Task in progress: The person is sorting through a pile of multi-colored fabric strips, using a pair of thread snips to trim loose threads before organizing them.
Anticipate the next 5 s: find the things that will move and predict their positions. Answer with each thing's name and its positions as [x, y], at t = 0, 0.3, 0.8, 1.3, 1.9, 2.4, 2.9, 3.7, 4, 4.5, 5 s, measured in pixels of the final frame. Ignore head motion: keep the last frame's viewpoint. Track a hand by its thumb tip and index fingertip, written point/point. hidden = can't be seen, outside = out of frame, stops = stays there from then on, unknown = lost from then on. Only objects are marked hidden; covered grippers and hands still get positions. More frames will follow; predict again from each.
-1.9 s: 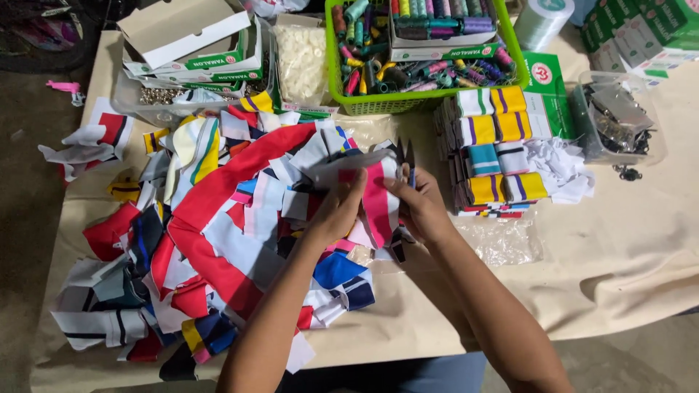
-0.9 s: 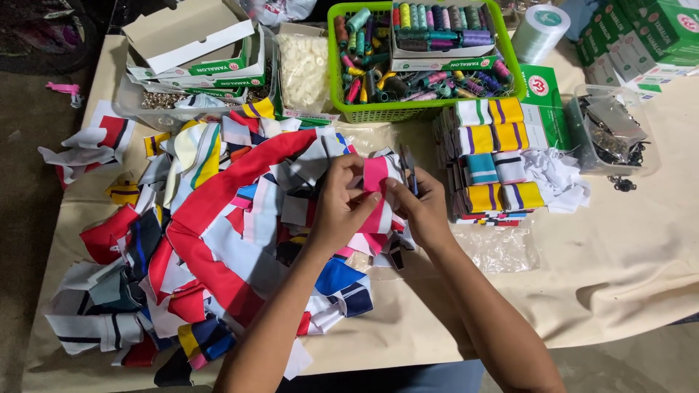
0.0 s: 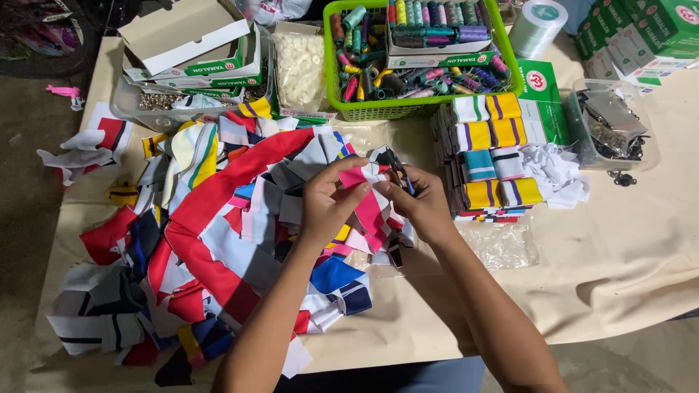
thread snips with blue handle: [403, 177] [400, 176] [395, 177] [398, 176] [395, 175] [405, 172] [411, 165] [396, 176] [397, 174] [394, 175] [411, 164]
left hand: [371, 187]/[367, 161] [377, 187]/[378, 162] [378, 191]/[375, 169] [370, 184]/[364, 159] [368, 181]/[361, 152] [364, 183]/[363, 161] [380, 184]/[384, 203] [377, 190]/[368, 164] [380, 188]/[377, 166] [372, 184]/[365, 164] [376, 186]/[361, 185]
right hand: [378, 181]/[386, 189] [378, 181]/[385, 190] [376, 180]/[378, 187] [379, 181]/[381, 186] [377, 185]/[378, 188] [392, 187]/[395, 191] [399, 180]/[402, 180] [385, 190]/[391, 194] [385, 189]/[392, 194] [383, 193]/[392, 200] [385, 173]/[391, 182]

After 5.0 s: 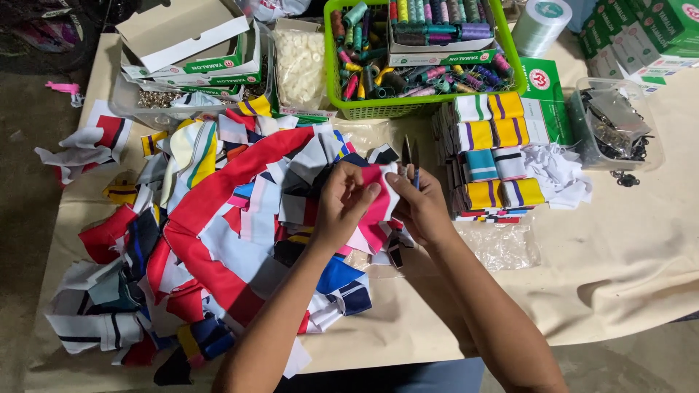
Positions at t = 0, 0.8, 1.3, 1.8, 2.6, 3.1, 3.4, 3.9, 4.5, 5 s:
pink and white fabric strip: [376, 201] [371, 204] [353, 197] [349, 197] [355, 196] stops
thread snips with blue handle: [411, 164] [402, 171] [382, 177] [370, 183] [375, 181] stops
left hand: [374, 186]/[360, 185] [380, 191]/[376, 162] [344, 167]/[332, 143] [349, 174]/[327, 142] [358, 182]/[335, 141] [359, 184]/[337, 144] [355, 184]/[332, 143] [357, 184]/[334, 142] [350, 180]/[324, 141] [353, 182]/[327, 140]
right hand: [383, 172]/[390, 182] [379, 174]/[387, 189] [388, 166]/[377, 201] [375, 177]/[376, 215] stops

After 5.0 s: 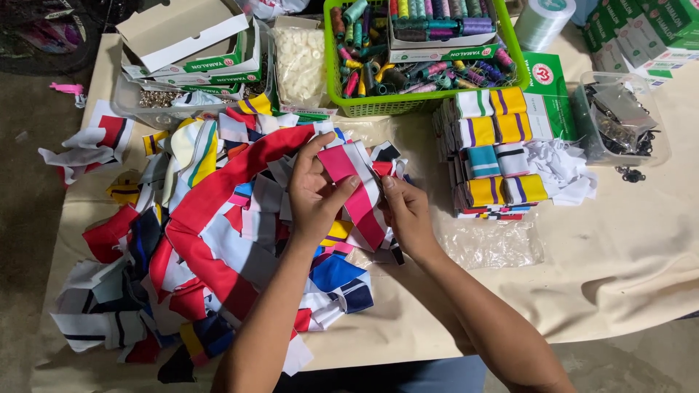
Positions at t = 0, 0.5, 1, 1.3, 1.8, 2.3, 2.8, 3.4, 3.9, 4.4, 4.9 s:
pink and white fabric strip: [356, 193] [356, 193] [356, 194] [358, 195] [360, 196] [362, 197] [364, 196] [367, 196] [369, 197] [370, 198] [359, 192]
left hand: [355, 180]/[329, 138] [356, 182]/[329, 140] [356, 182]/[330, 139] [360, 184]/[335, 138] [364, 187]/[339, 138] [366, 188]/[341, 140] [369, 189]/[345, 142] [374, 193]/[352, 144] [378, 192]/[357, 144] [380, 195]/[361, 145] [361, 184]/[336, 139]
right hand: [387, 174]/[384, 213] [387, 173]/[384, 211] [387, 173]/[383, 209] [387, 172]/[382, 210] [390, 174]/[387, 210] [390, 173]/[390, 209] [393, 172]/[390, 207] [394, 173]/[390, 206] [397, 171]/[393, 203] [397, 166]/[392, 200] [400, 170]/[385, 201]

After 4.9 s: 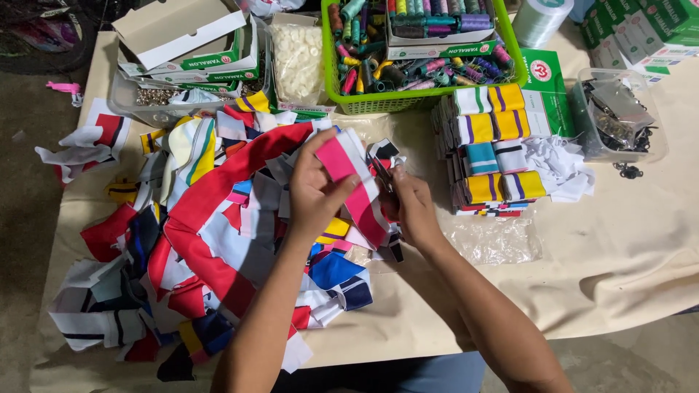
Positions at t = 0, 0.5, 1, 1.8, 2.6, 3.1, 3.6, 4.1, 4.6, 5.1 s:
pink and white fabric strip: [357, 189] [369, 192] [369, 196] [358, 198] [347, 192] [355, 188] [361, 199] [363, 200] [365, 203] [367, 207]
thread snips with blue handle: [382, 175] [406, 165] [401, 162] [389, 178] [443, 168] [426, 168] [393, 172] stops
left hand: [358, 180]/[334, 135] [380, 201]/[373, 143] [380, 190]/[376, 158] [357, 170]/[358, 205] [346, 164]/[352, 181] [361, 176]/[360, 177] [353, 168]/[356, 196] [362, 172]/[344, 162] [370, 176]/[371, 161] [372, 178]/[375, 166]
right hand: [397, 167]/[383, 197] [384, 168]/[390, 157] [377, 182]/[385, 186] [367, 193]/[377, 200] [422, 155]/[422, 152] [408, 154]/[416, 141] [372, 175]/[382, 190] stops

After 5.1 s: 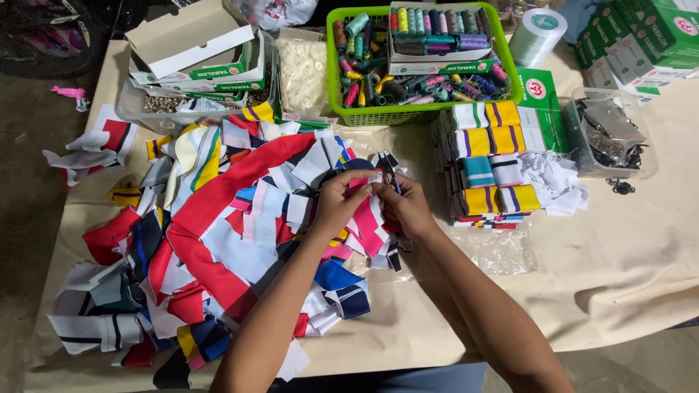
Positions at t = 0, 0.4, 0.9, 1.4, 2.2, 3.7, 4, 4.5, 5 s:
pink and white fabric strip: [366, 213] [368, 214] [365, 213] [358, 196] [376, 196] [370, 203] stops
thread snips with blue handle: [392, 178] [393, 176] [391, 179] [393, 187] [419, 164] [396, 178] [401, 175] stops
left hand: [371, 185]/[374, 174] [375, 184]/[380, 174] [372, 185]/[375, 174] [367, 183]/[366, 154] [384, 207]/[385, 157] [380, 194]/[379, 163] [382, 194]/[386, 167] [377, 192]/[378, 171] [373, 190]/[372, 160]
right hand: [372, 185]/[380, 197] [376, 184]/[381, 193] [373, 184]/[379, 194] [375, 197]/[383, 205] [400, 173]/[407, 184] [378, 186]/[387, 199] [382, 187]/[389, 197] [382, 187]/[386, 189] [374, 187]/[381, 194]

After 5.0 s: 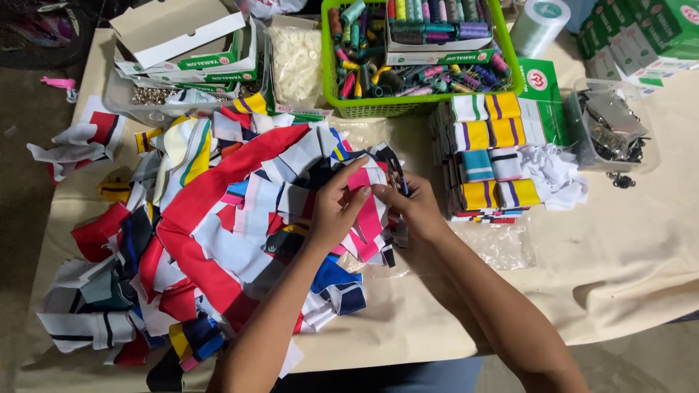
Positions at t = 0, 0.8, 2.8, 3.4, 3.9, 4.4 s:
thread snips with blue handle: [398, 177] [392, 178] hidden [365, 183] [391, 175] [392, 173]
left hand: [368, 190]/[366, 159] [365, 187]/[370, 200] [367, 184]/[364, 190] [357, 177]/[351, 180] [355, 173]/[354, 180] [340, 169]/[354, 184]
right hand: [368, 187]/[375, 195] [372, 192]/[383, 197] outside [361, 200]/[356, 178] [372, 176]/[382, 197] [381, 172]/[378, 195]

